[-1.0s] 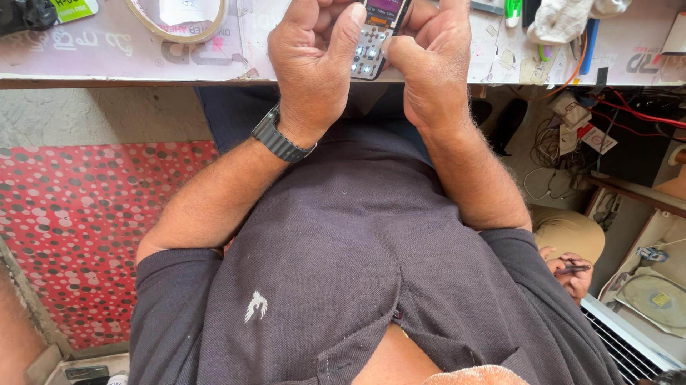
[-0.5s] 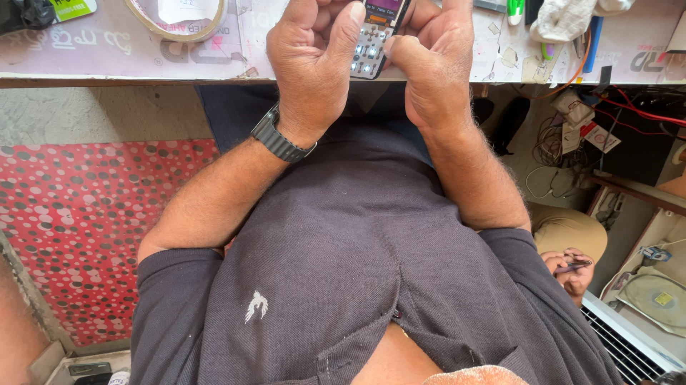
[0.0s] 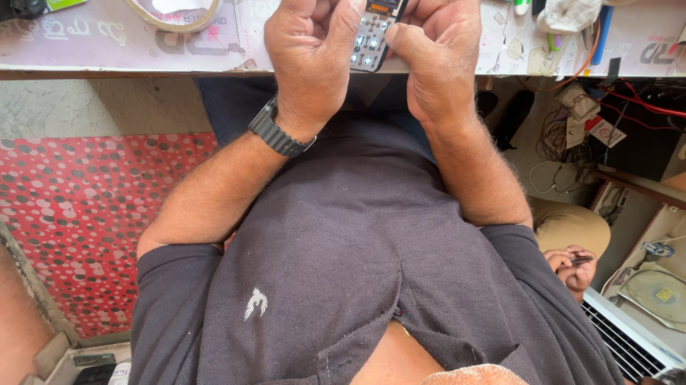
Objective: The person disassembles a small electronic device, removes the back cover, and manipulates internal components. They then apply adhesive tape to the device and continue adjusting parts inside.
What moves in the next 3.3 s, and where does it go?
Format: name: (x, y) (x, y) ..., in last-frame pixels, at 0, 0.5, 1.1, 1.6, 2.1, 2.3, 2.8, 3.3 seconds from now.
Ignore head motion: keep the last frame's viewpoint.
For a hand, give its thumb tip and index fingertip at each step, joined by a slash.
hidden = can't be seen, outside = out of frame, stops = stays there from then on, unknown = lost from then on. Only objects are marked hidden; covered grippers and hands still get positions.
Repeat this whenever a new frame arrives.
small phone with exposed keypad: (370, 37) (370, 34) (369, 39) (365, 41) (369, 40) (367, 37) (367, 35) (349, 57)
left hand: (357, 4)/outside (354, 2)/outside (356, 4)/outside (339, 2)/(353, 0) (356, 10)/(355, 25) (375, 26)/(370, 13) (369, 39)/(347, 33) (353, 53)/(334, 37)
right hand: (393, 28)/(401, 2) (391, 25)/(393, 6) (390, 30)/(395, 11) (390, 31)/(400, 10) (389, 30)/(403, 8) (392, 25)/outside (467, 33)/(490, 9) (476, 85)/(474, 94)

